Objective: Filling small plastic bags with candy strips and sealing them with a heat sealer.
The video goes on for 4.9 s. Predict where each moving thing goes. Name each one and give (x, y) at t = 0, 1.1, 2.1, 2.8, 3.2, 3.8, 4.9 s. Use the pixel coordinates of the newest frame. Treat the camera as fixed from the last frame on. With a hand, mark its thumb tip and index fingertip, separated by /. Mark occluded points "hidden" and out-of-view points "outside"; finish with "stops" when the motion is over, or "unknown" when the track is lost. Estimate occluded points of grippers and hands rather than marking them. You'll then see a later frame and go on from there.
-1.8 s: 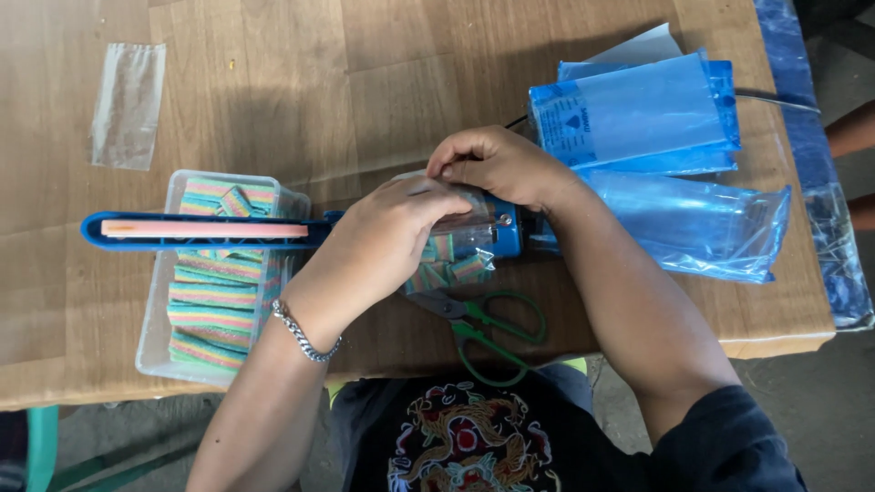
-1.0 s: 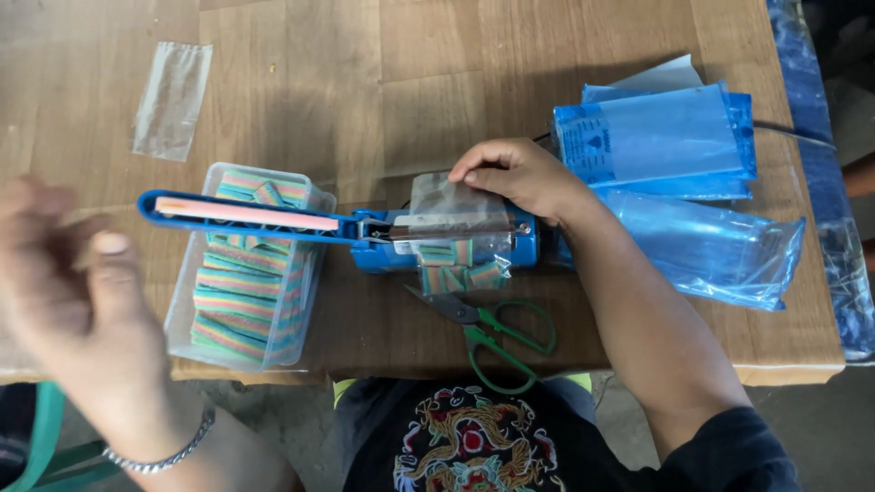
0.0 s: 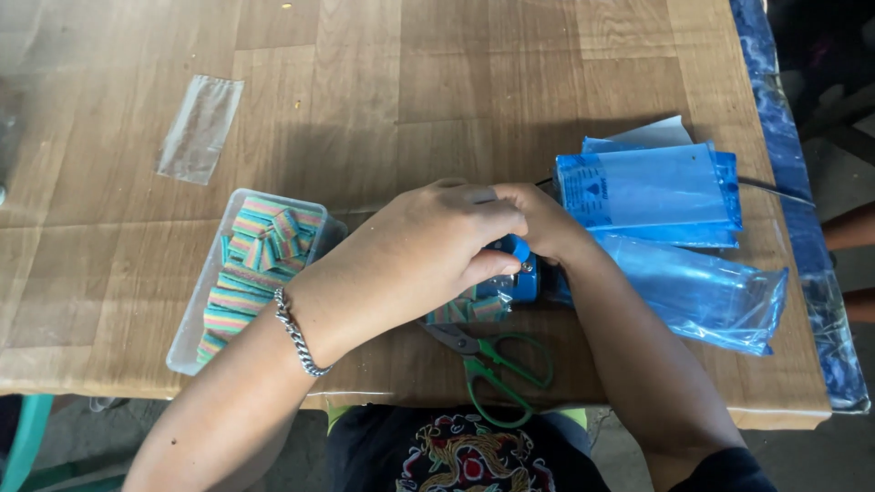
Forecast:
blue heat sealer: (509, 267) (433, 271) (500, 277) (499, 276) (502, 274) (403, 270) (390, 270)
small clear bag of candy pieces: (476, 297) (489, 304) (471, 300) (474, 303) (474, 300) (467, 269) (466, 258)
left hand: (511, 269)/(511, 249) (514, 269)/(496, 270) (542, 260)/(516, 247) (540, 265)/(510, 254) (528, 261)/(527, 258) (240, 226)/(255, 192) (194, 267)/(173, 209)
right hand: (489, 223)/(475, 227) (472, 242)/(459, 218) (473, 233)/(466, 223) (478, 228)/(473, 225) (480, 228)/(474, 220) (475, 216)/(460, 217) (492, 202)/(474, 179)

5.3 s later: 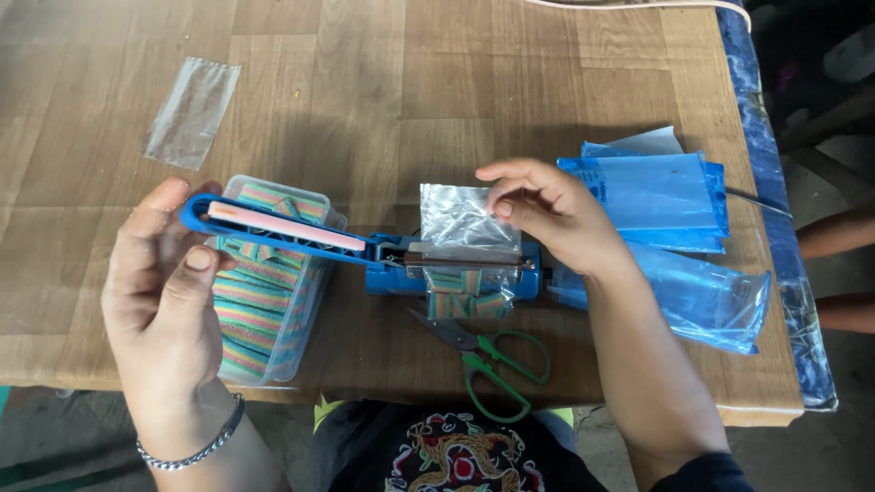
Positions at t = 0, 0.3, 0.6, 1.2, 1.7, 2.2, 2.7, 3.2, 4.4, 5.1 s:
small clear bag of candy pieces: (469, 253) (466, 260) (463, 269) (472, 259) (489, 255) (565, 235) (544, 204) (516, 249) (487, 259) (467, 284)
left hand: (205, 255)/(176, 190) (203, 262)/(170, 195) (190, 266)/(158, 201) (156, 280)/(113, 215) (167, 333)/(97, 267) (516, 313)/(503, 200) (495, 307)/(491, 293) (477, 327)/(486, 305) (455, 332)/(459, 308) (443, 324)/(452, 294)
right hand: (498, 207)/(481, 178) (497, 221)/(482, 189) (495, 230)/(476, 198) (511, 227)/(500, 200) (534, 234)/(527, 187) (663, 179)/(665, 20) (691, 198)/(697, 24) (561, 255)/(629, 102) (531, 224)/(528, 204) (485, 266)/(488, 251)

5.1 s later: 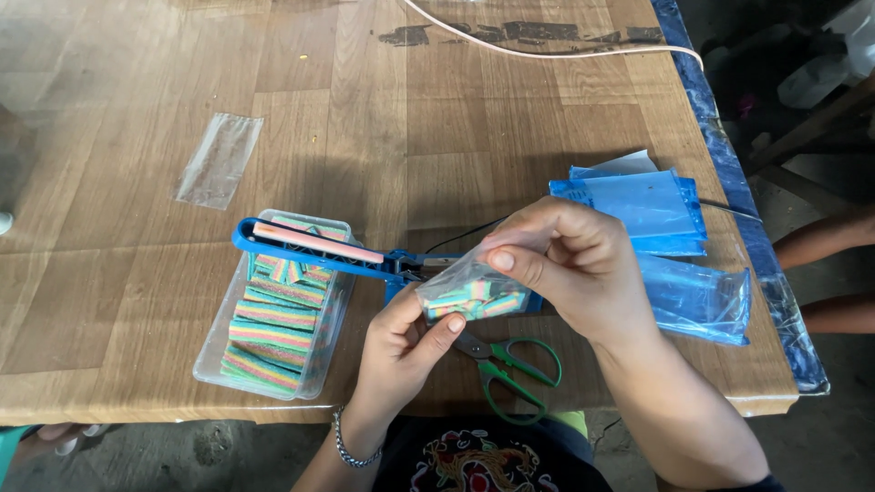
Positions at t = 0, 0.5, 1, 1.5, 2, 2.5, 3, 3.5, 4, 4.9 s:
small clear bag of candy pieces: (479, 280) (484, 273) (490, 286) (482, 271) (481, 271) (480, 268) (485, 259) (530, 279) (664, 275) (500, 297)
left hand: (459, 320)/(465, 295) (465, 336)/(474, 333) (472, 347)/(482, 347) (466, 325)/(479, 325) (461, 324)/(476, 330) (456, 331)/(467, 320) (460, 332)/(471, 317) (487, 355)/(497, 337) (537, 365)/(542, 314) (455, 324)/(443, 279)
right hand: (494, 258)/(496, 246) (496, 225)/(494, 226) (502, 225)/(500, 231) (485, 207)/(484, 218) (481, 213)/(481, 222) (478, 213)/(479, 224) (492, 209)/(490, 213) (569, 223)/(549, 247) (678, 206)/(664, 249) (533, 265)/(532, 254)

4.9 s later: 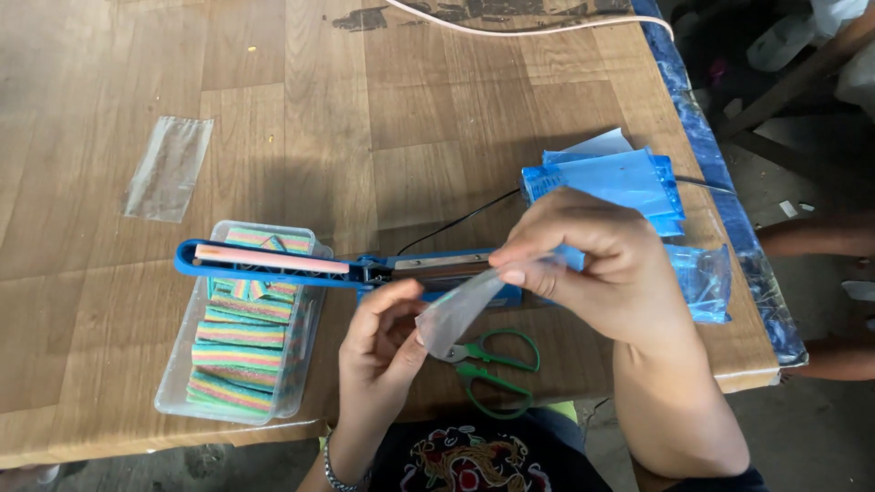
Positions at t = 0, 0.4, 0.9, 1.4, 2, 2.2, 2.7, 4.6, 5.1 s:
small clear bag of candy pieces: (472, 303) (459, 364) (475, 376) (494, 353) (502, 408) (502, 417) (511, 396) (407, 127) (407, 127)
left hand: (428, 333)/(412, 285) (390, 372)/(426, 328) (462, 374)/(451, 380) (491, 374)/(479, 380) (455, 393)/(444, 400) (444, 403)/(434, 420) (458, 466)/(495, 344) (267, 335)/(266, 273) (111, 413)/(65, 396)
right hand: (502, 271)/(500, 260) (487, 341)/(480, 332) (473, 348)/(469, 339) (498, 385)/(514, 379) (528, 413)/(546, 433) (531, 437)/(549, 457) (519, 388)/(503, 401) unknown

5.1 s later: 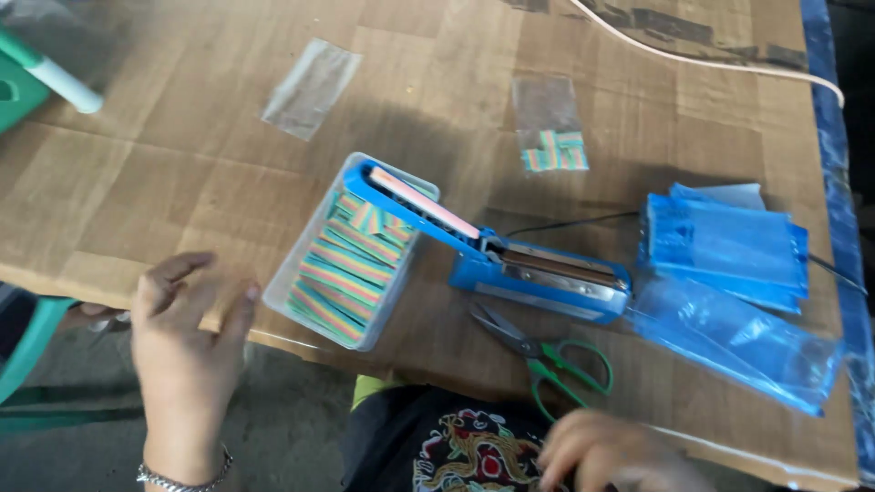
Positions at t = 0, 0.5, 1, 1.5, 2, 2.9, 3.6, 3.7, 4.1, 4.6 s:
blue heat sealer: (492, 262) (492, 262) (492, 262) (497, 248) (498, 242) (507, 235) stops
left hand: (251, 296)/(225, 268) (340, 235)/(335, 203) (361, 270)/(320, 198) (466, 201)/(454, 171) (480, 249)/(447, 191) (469, 301)/(471, 264) (344, 230)/(342, 206) (345, 229)/(333, 206) (354, 220)/(339, 204) (367, 213)/(355, 217)
right hand: (593, 463)/(601, 480) (576, 401)/(574, 368) (595, 378)/(610, 342) (604, 343)/(630, 310) (604, 310)/(638, 274) (616, 305)/(650, 277) (603, 388)/(608, 359) (606, 384)/(610, 357) (584, 370)/(585, 343) (598, 365)/(600, 341)

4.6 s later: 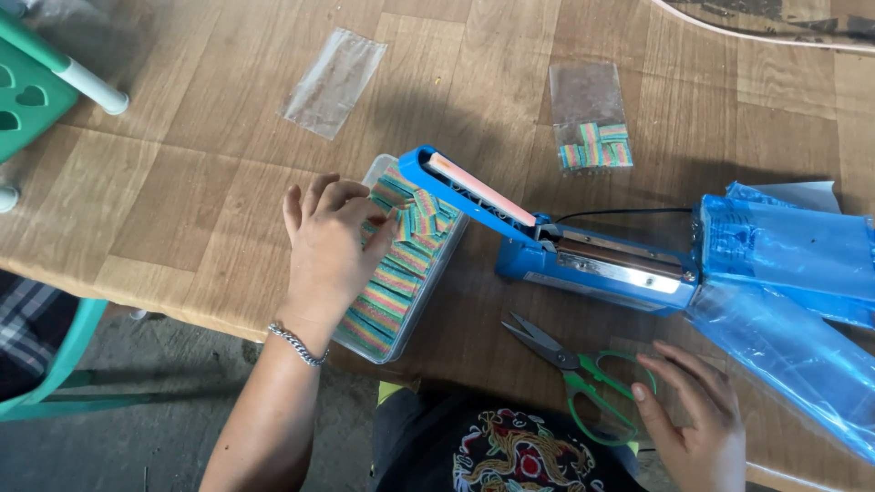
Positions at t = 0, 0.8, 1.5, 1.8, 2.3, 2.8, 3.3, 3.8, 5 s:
rainbow candy strip: hidden (390, 251) (377, 254) (443, 320) (485, 320) (485, 329) (481, 338) (481, 349) (509, 344)
left hand: (392, 222)/(380, 227) (371, 244)/(350, 236) (366, 250)/(352, 256) (432, 342)/(416, 335) (474, 365)/(467, 359) (487, 363)/(476, 340) (484, 370)/(467, 297) (483, 360)/(473, 339) (495, 365)/(503, 346)
right hand: (640, 385)/(643, 359) (638, 381)/(639, 352) (554, 362)/(553, 321) (476, 351)/(437, 337) (493, 339)/(461, 337) (493, 375)/(464, 360) (491, 373)/(479, 379) (491, 356)/(472, 365) (511, 371)/(482, 330)

